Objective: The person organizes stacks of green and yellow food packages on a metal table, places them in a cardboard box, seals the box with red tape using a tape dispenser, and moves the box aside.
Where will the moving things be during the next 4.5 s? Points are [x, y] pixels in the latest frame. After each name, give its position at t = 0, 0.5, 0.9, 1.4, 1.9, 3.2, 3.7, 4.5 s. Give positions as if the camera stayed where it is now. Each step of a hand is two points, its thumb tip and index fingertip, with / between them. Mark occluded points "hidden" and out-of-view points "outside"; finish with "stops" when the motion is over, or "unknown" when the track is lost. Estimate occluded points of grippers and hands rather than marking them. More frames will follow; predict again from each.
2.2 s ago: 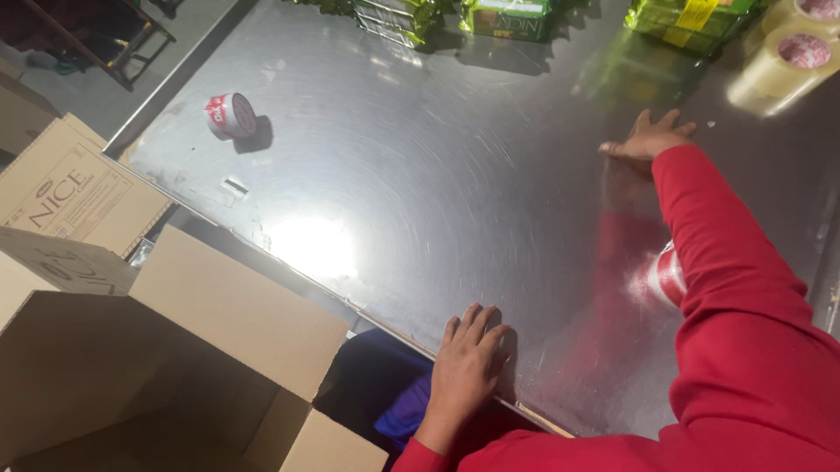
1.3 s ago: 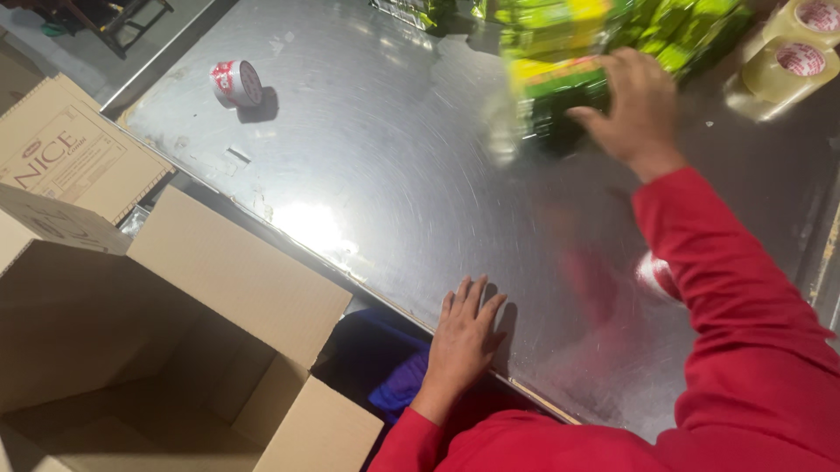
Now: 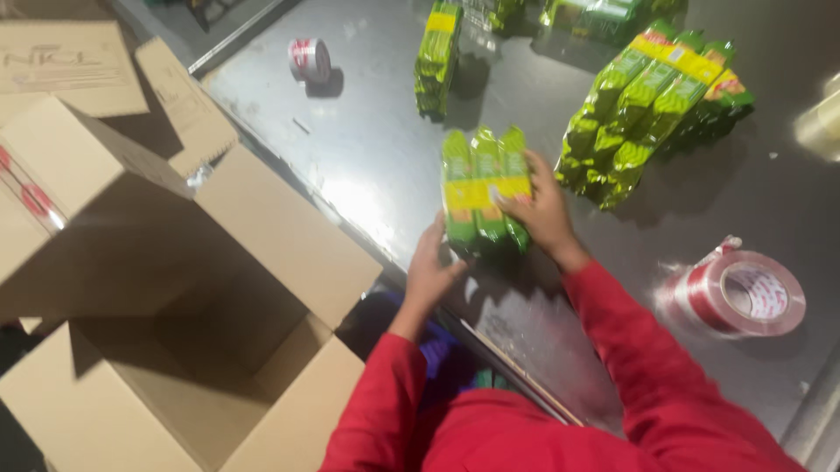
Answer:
green biscuit bundle with yellow band: [483, 233] [521, 227] [508, 245] [476, 242] [479, 245] [258, 402] stops
green biscuit bundle with yellow band: [486, 187] [590, 235] [575, 228] [555, 220] [600, 239] [299, 355] stops
green biscuit bundle with yellow band: hidden hidden hidden hidden hidden hidden [530, 225] [513, 234]
green biscuit bundle with yellow band: [656, 81] [656, 81] [656, 81] [656, 81] [656, 81] [656, 81] [656, 81] [647, 265]
left hand: [465, 257]/[437, 207] [499, 276]/[518, 247] [485, 274]/[515, 245] [496, 270]/[477, 217] [481, 281]/[438, 239] [242, 469]/[188, 450] [443, 366]/[421, 309] [485, 252]/[481, 236]
right hand: [496, 200]/[518, 154] [618, 237]/[618, 210] [605, 219]/[608, 183] [554, 221]/[542, 185] [597, 220]/[638, 221] [344, 353]/[327, 321] [517, 312]/[500, 283] [662, 276]/[703, 218]

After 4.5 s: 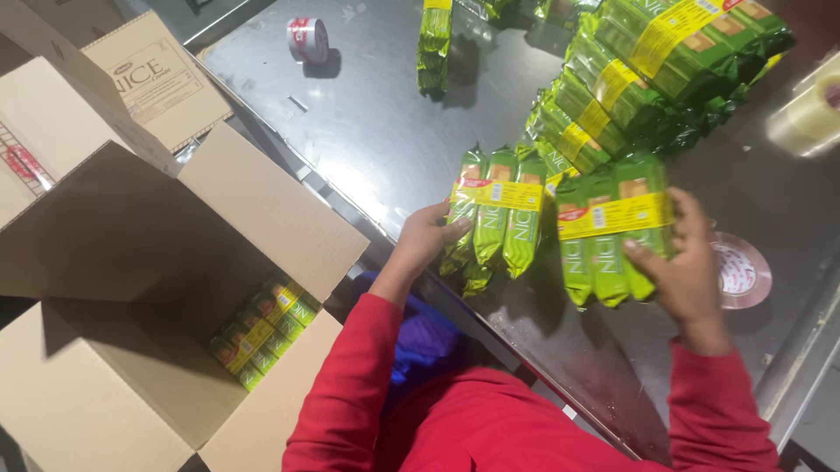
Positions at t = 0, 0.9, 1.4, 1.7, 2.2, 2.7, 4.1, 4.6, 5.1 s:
green biscuit bundle with yellow band: [496, 210] [178, 312] [207, 307] stops
green biscuit bundle with yellow band: [613, 229] [224, 256] [127, 325] [180, 298] [151, 289] [183, 278] [247, 260] stops
green biscuit bundle with yellow band: [475, 262] [475, 262] [475, 262] [475, 262] [475, 262] [475, 262] [494, 236] [497, 242] [486, 234]
green biscuit bundle with yellow band: hidden hidden hidden hidden hidden hidden [575, 220] [573, 278] [586, 228]
left hand: [468, 223]/[466, 209] [151, 407]/[47, 419] [155, 378]/[74, 369] [182, 383]/[144, 368] [176, 374]/[144, 360] [165, 366]/[142, 356] [484, 258]/[481, 212] [485, 268]/[460, 215] [464, 265]/[435, 216]
right hand: [628, 245]/[667, 193] [298, 279]/[301, 191] [207, 291]/[150, 269] [209, 335]/[177, 320] [204, 354]/[179, 335] [222, 294]/[214, 267] [563, 241]/[574, 205] [592, 251]/[623, 223] [549, 255]/[625, 210]

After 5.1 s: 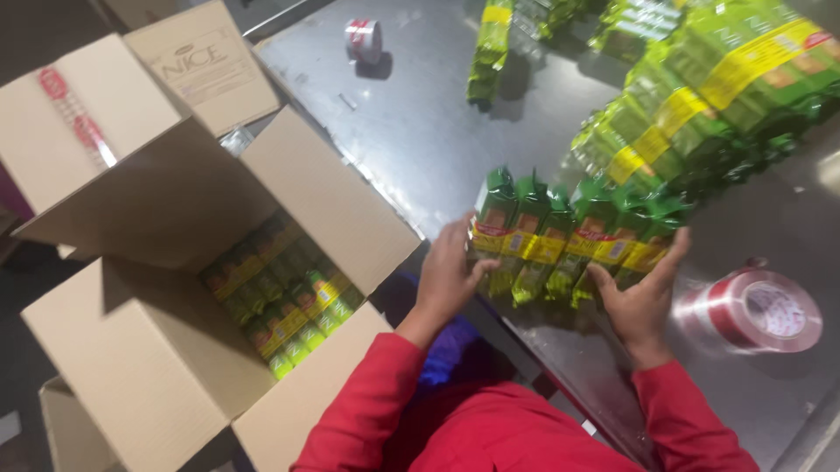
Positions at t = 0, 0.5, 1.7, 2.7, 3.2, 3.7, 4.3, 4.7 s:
green biscuit bundle with yellow band: [521, 239] [215, 329] [290, 338] stops
green biscuit bundle with yellow band: [623, 243] [315, 252] [334, 294] stops
green biscuit bundle with yellow band: [617, 157] hidden [499, 225] [524, 236] [394, 224] [175, 332] [203, 292] [195, 292]
green biscuit bundle with yellow band: hidden hidden hidden [604, 253] [542, 181] [257, 245] [259, 242] [264, 243]
left hand: [499, 267]/[475, 215] [221, 388]/[125, 372] [532, 260]/[534, 206] [514, 247]/[494, 221] [369, 276]/[313, 258] [201, 362]/[108, 384] [232, 320]/[193, 312] [228, 315]/[197, 316]
right hand: [586, 265]/[670, 227] [301, 307]/[323, 234] [557, 209]/[586, 175] [615, 268]/[631, 221] [489, 245]/[559, 208] [262, 289]/[247, 258] [251, 257]/[222, 233] [239, 227]/[224, 211]

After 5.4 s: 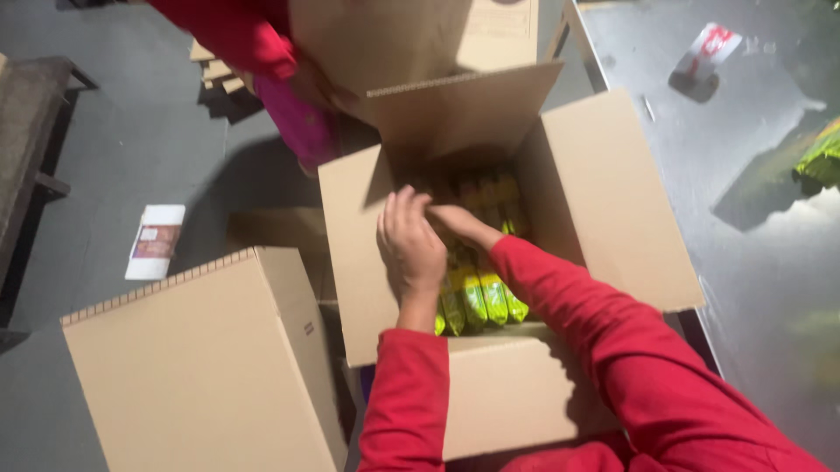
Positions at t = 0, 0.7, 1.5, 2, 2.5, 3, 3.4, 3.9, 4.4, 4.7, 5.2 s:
green biscuit bundle with yellow band: hidden hidden hidden [760, 350] [754, 355] [757, 376] [748, 390] [810, 408] [475, 259] [452, 300] [452, 300]
green biscuit bundle with yellow band: hidden hidden hidden outside outside outside outside outside [639, 266] [531, 297] [531, 297]
left hand: [425, 223]/[426, 200] [410, 217]/[408, 201] [418, 224]/[424, 215] outside outside [829, 425]/[792, 376] [818, 435]/[805, 368] outside [521, 346]/[475, 336] [457, 340]/[424, 291] [811, 463]/outside
right hand: [420, 204]/[410, 214] [408, 240]/[420, 199] outside outside outside outside outside outside [678, 341]/[770, 304] [621, 328]/[621, 298] outside

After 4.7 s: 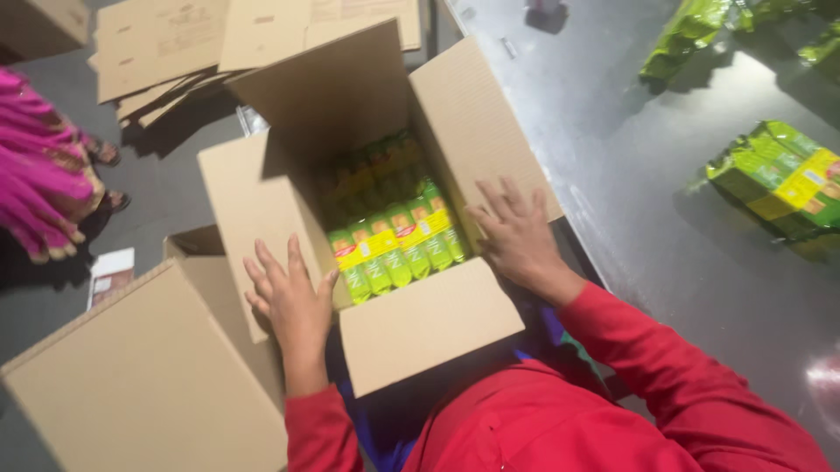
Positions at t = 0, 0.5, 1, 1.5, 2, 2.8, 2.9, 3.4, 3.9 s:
green biscuit bundle with yellow band: [682, 39] [682, 39] [682, 39] [682, 39] [682, 39] [682, 39] [682, 39] [691, 90] [699, 164]
green biscuit bundle with yellow band: [365, 257] [365, 257] [365, 257] [365, 257] [365, 257] [375, 255] [376, 250] [374, 250] [440, 234]
green biscuit bundle with yellow band: [784, 180] [733, 185] [659, 217] [655, 229] [520, 161] [346, 169] stops
green biscuit bundle with yellow band: outside outside outside [760, 259] [715, 159] [402, 148] stops
left hand: [337, 274]/[293, 237] [608, 286]/[620, 234] [681, 277]/[704, 237] [658, 255]/[636, 215] [514, 212]/[475, 186] [416, 222]/[390, 200] [422, 224]/[393, 209] [414, 230]/[390, 211] [619, 200]/[637, 164]
right hand: [484, 230]/[476, 203] [718, 211]/[766, 185] outside [761, 273]/[811, 254] [650, 213]/[798, 189] [545, 114]/[566, 69] [619, 64]/[651, 8] [662, 123]/[667, 112] [789, 188]/outside

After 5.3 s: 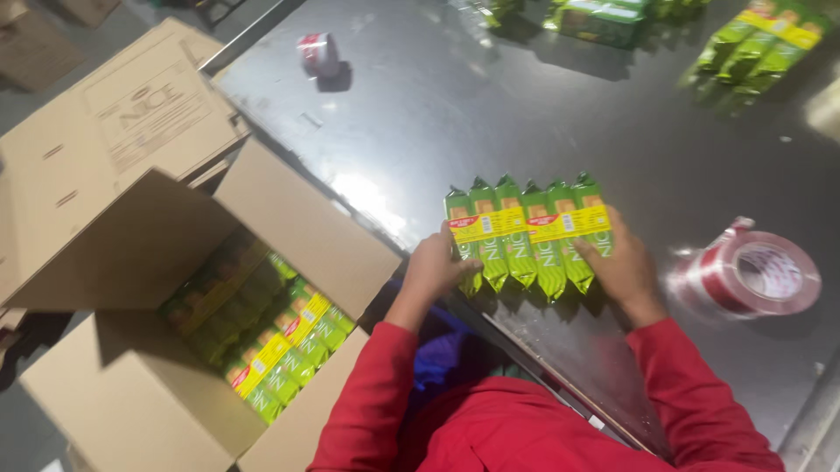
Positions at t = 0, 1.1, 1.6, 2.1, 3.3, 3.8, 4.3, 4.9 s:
green biscuit bundle with yellow band: [488, 233] [233, 387] [244, 394] [263, 393] [236, 363] hidden hidden [251, 381]
green biscuit bundle with yellow band: [567, 232] [285, 345] [288, 346] [312, 328] [301, 324] stops
green biscuit bundle with yellow band: [597, 16] [597, 16] [597, 16] [597, 16] [597, 16] [597, 16] [569, 42] [475, 223]
green biscuit bundle with yellow band: hidden hidden hidden hidden hidden outside outside [567, 190]
left hand: [478, 266]/[452, 230] [270, 365]/[195, 350] [232, 377]/[184, 372] [232, 388]/[197, 369] [266, 403]/[239, 341] unknown
right hand: [576, 243]/[610, 206] [263, 377]/[253, 348] [247, 399]/[224, 369] [229, 378]/[209, 358] [369, 181]/[346, 141] outside [588, 27]/outside [573, 211]/[586, 173]

